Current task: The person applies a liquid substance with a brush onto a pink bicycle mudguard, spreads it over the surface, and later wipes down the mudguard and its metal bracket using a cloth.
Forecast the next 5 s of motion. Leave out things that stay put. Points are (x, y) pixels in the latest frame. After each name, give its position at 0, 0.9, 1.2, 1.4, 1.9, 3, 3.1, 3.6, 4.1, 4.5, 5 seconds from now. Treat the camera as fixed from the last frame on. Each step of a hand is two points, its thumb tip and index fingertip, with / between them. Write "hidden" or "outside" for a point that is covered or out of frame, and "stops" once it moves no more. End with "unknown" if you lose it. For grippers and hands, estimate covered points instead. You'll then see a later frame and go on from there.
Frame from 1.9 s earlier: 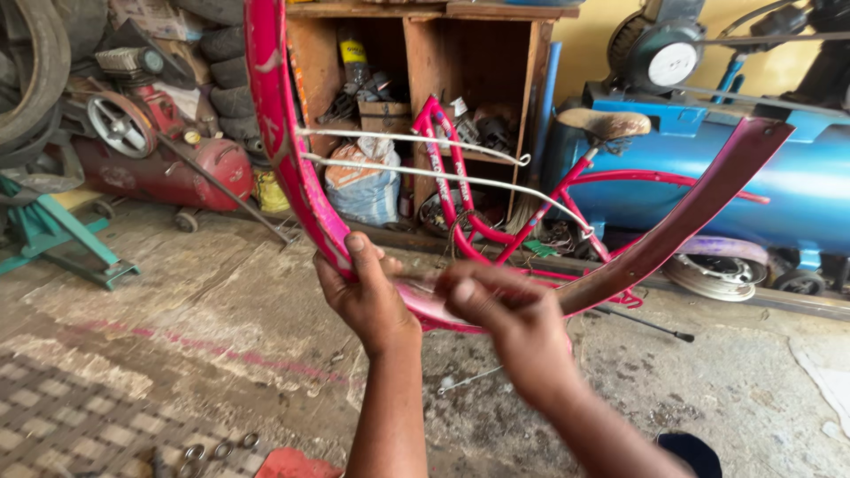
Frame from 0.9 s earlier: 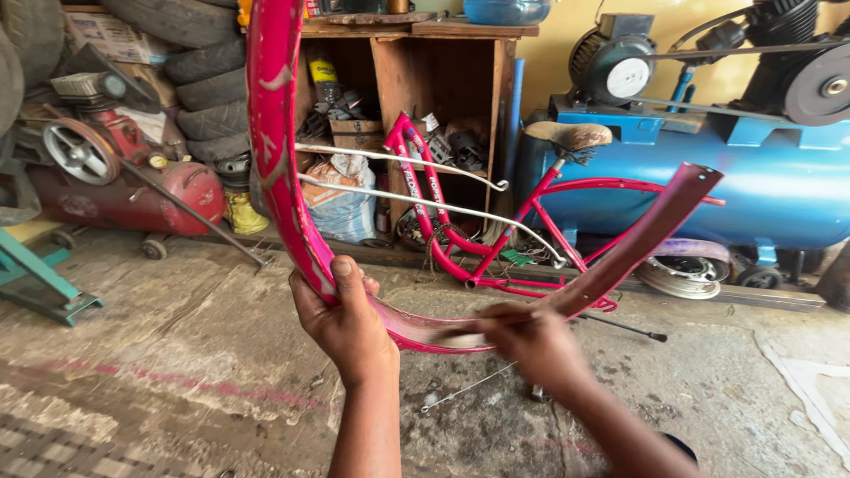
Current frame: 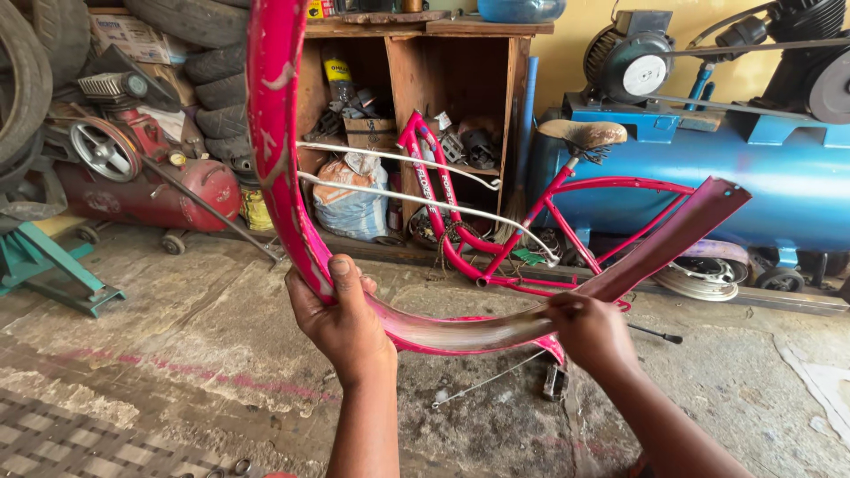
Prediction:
pink mudguard with white stays: (401, 331) (401, 267) (454, 285) (475, 296) (509, 382) (446, 400) (438, 399) (428, 411) (422, 432) (424, 426) (414, 427)
paintbrush: (551, 313) (489, 340) (581, 336) (693, 402) outside (514, 432) (455, 421) (537, 442) (529, 451) (427, 445) (424, 441)
left hand: (341, 254)/(330, 257) (434, 237)/(411, 244) (495, 260)/(462, 261) (517, 272)/(481, 282) (538, 309)/(502, 302) (425, 369)/(405, 328) (418, 376)/(403, 337) (373, 407)/(365, 377) (357, 439)/(347, 412) (355, 440)/(345, 412) (362, 450)/(350, 418)
right hand: (547, 299)/(545, 297) (468, 371)/(465, 354) (573, 335)/(564, 330) (687, 375)/(695, 386) (711, 458)/outside (511, 429)/(512, 425) (464, 439)/(457, 431) (536, 448)/(539, 438) (537, 468)/(533, 454) (449, 453)/(447, 452) (433, 453)/(438, 449)

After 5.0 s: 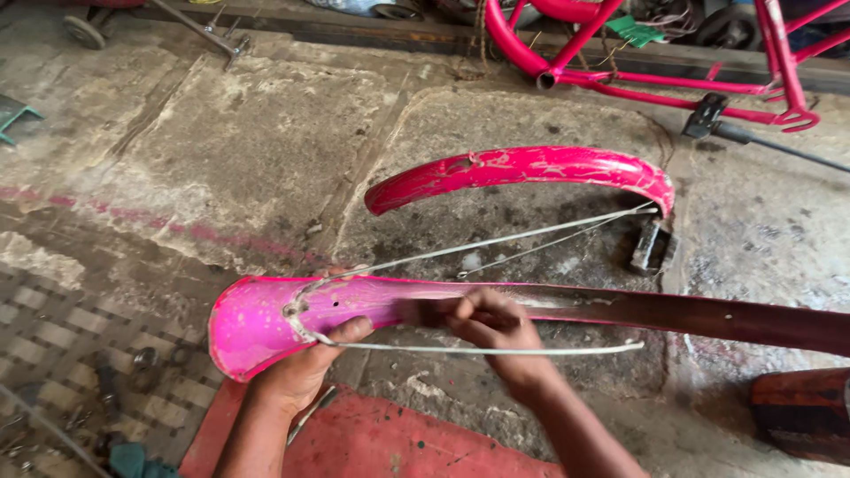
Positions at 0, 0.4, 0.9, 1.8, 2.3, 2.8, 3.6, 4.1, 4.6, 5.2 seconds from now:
pink mudguard with white stays: (432, 295) (427, 300) (392, 324) (374, 334) (369, 327) (392, 316) (408, 323) (396, 318) (405, 328) (349, 334)
paintbrush: (445, 311) (511, 301) (547, 322) (529, 321) (449, 330) (521, 302) (551, 310) (448, 323) (385, 380) (507, 359)
left hand: (362, 326)/(347, 281) (366, 331)/(351, 276) (275, 289)/(258, 267) (232, 295)/(216, 274) (250, 293)/(230, 270) (269, 300)/(246, 265) (330, 352)/(312, 307) (318, 348)/(310, 304) (299, 362)/(277, 314) (250, 289)/(188, 223)
right hand: (456, 325)/(462, 321) (509, 303)/(507, 302) (550, 330)/(551, 327) (539, 340)/(539, 336) (463, 339)/(464, 333) (518, 305)/(522, 315) (545, 321)/(537, 310) (454, 332)/(437, 324) (387, 363)/(365, 355) (495, 345)/(486, 328)

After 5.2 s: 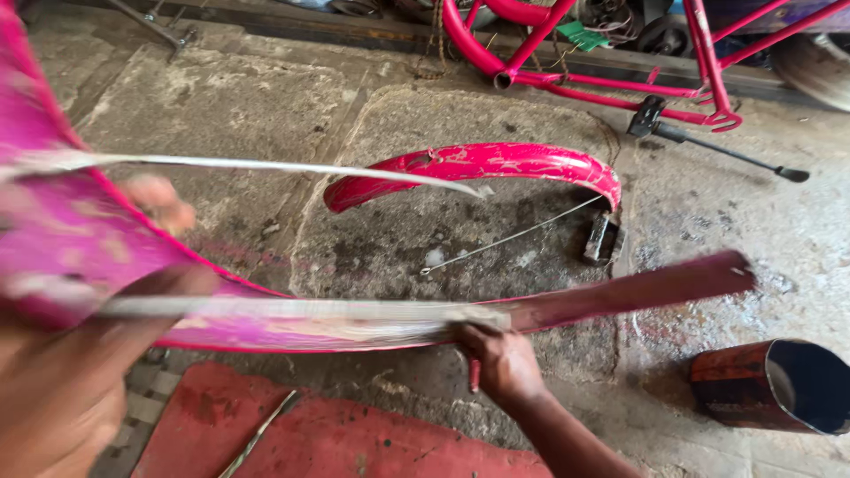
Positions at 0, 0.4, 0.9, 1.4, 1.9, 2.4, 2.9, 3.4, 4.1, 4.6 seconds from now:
pink mudguard with white stays: (312, 329) (311, 358) (305, 357) (315, 343) (292, 331) (295, 344) (329, 359) (316, 359) (298, 357) (303, 341)
paintbrush: (473, 352) (459, 345) (417, 382) (769, 295) (830, 362) (842, 344) (567, 294) (608, 269) (504, 313) (491, 319)
left hand: (204, 285)/(133, 217) (200, 343)/(163, 313) (201, 337)/(167, 298) (214, 325)/(184, 294) (203, 312)/(176, 293) (196, 306)/(184, 291) (212, 294)/(200, 279) unknown
right hand: (461, 339)/(452, 323) (478, 355)/(474, 319) (426, 365)/(417, 347) (724, 295)/(731, 290) (848, 349)/(835, 357) outside/(845, 331) (577, 295)/(570, 297) (608, 278)/(599, 267) (509, 308)/(504, 312) (501, 319)/(498, 323)

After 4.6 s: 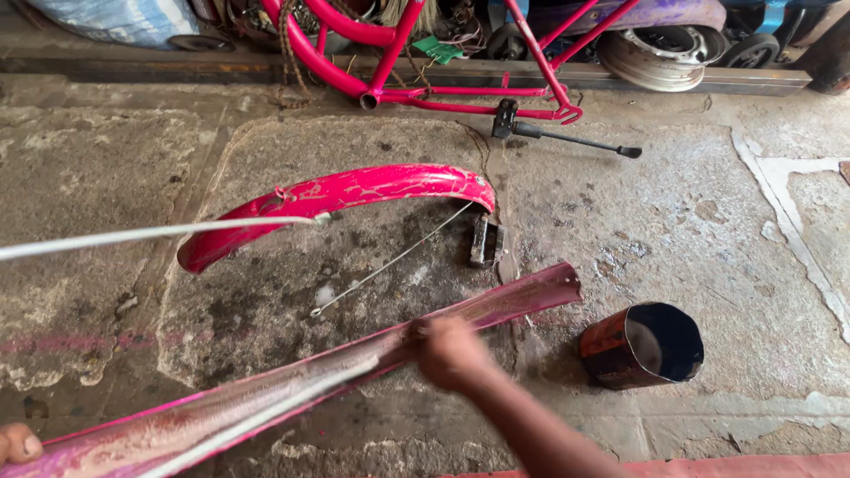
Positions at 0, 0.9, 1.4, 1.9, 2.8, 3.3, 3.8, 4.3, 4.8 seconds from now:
pink mudguard with white stays: (206, 418) (206, 442) (204, 453) (202, 446) (208, 448) (220, 445) (221, 444) (231, 438) (237, 422)
paintbrush: (412, 337) (387, 356) (326, 422) (400, 343) (347, 406) (362, 391) (464, 315) (479, 286) (650, 260)
left hand: (65, 411)/(30, 399) (46, 427)/outside (49, 428)/outside (45, 433)/outside (79, 469)/(8, 457) (71, 458)/(9, 436) (73, 449)/(24, 430) (87, 430)/(52, 413) (136, 387)/(110, 374)
right hand: (421, 335)/(420, 339) (380, 360)/(378, 365) (326, 410)/(319, 417) (412, 329)/(400, 332) (337, 410)/(329, 405) (363, 386)/(356, 376) (474, 307)/(473, 302) (481, 295)/(495, 297) (627, 275)/(648, 271)

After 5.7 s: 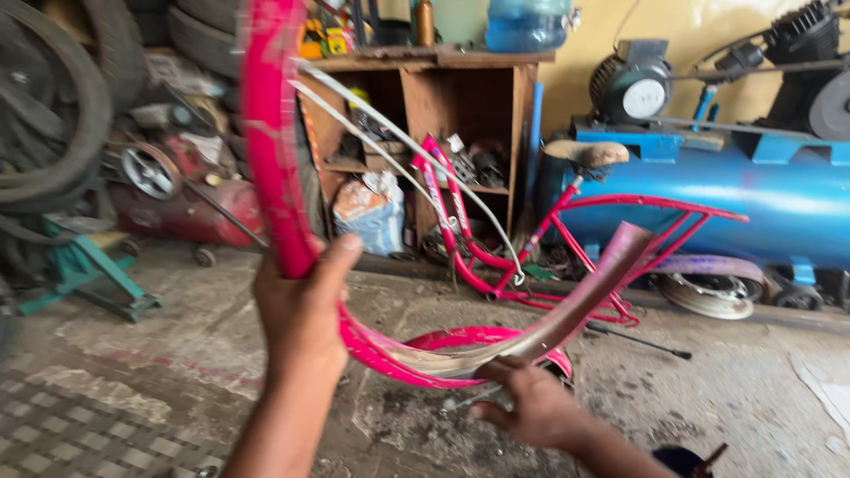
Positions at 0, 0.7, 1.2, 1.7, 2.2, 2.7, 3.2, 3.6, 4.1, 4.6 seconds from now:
pink mudguard with white stays: (372, 352) (332, 345) (322, 349) (323, 341) (330, 343) (385, 297) (404, 202) (414, 188) (464, 147) (415, 181)
left hand: (351, 243)/(318, 251) (285, 313)/(271, 306) (244, 328)/(242, 322) (218, 325)/(223, 315) (204, 322)/(217, 314) (326, 276)/(371, 268) (363, 261)/(415, 275) (369, 258)/(415, 274) (448, 304)/(475, 313) (404, 268)/(437, 281)
right hand: (472, 411)/(478, 364) (422, 388)/(445, 321) (437, 355)/(431, 309) (460, 330)/(444, 294) (472, 307)/(457, 293) (411, 336)/(416, 323) (436, 239)/(424, 268) (439, 321)/(428, 343) (503, 167)/(473, 184) (477, 279)/(447, 296)

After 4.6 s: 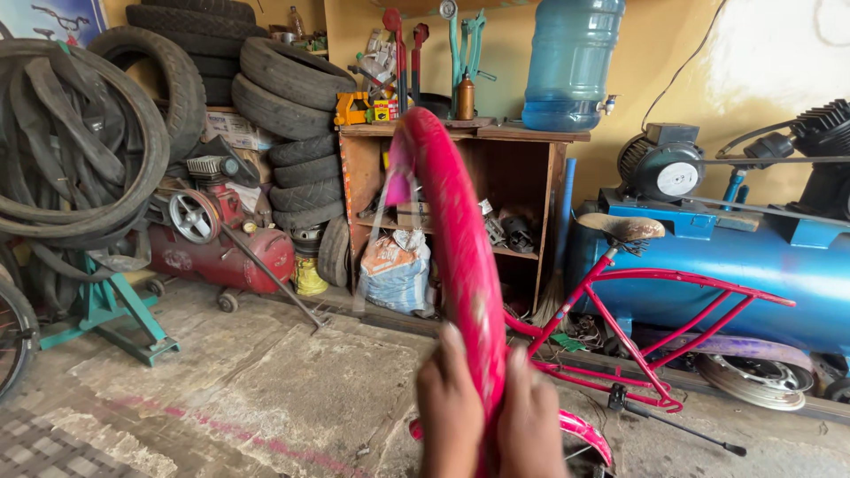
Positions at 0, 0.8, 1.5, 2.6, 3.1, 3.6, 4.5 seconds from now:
pink mudguard with white stays: (462, 246) (431, 230) (354, 241) (413, 262) (474, 267) (494, 311) (541, 407)
left hand: (450, 334)/(480, 350) (406, 312)/(443, 340) (384, 316)/(423, 334) (369, 235)/(417, 252) (422, 233)/(450, 261) (459, 270)/(472, 267) (509, 351)/(516, 341)
right hand: (522, 351)/(487, 366) (472, 421)/(481, 398) (446, 372)/(449, 343) (475, 368)/(470, 384) (485, 313)/(468, 307) (485, 257)/(487, 274) (510, 220)/(545, 169)

